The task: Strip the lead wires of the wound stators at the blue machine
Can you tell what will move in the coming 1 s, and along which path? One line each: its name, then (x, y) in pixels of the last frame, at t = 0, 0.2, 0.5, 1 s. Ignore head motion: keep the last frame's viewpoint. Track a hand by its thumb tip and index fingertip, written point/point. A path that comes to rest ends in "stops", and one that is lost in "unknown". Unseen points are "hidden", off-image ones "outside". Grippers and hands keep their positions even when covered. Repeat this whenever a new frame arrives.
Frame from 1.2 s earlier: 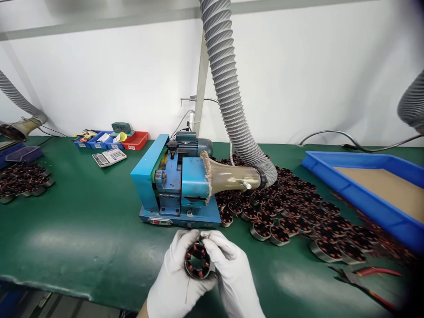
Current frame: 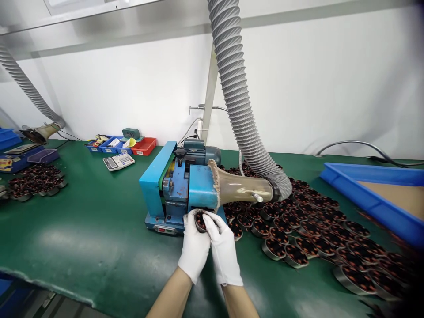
round copper-wound stator: (201, 221) (198, 253) (172, 249) (104, 245)
right hand: (204, 218)/(201, 215) (201, 248)/(201, 239) (211, 257)/(208, 246) (235, 247)/(237, 231)

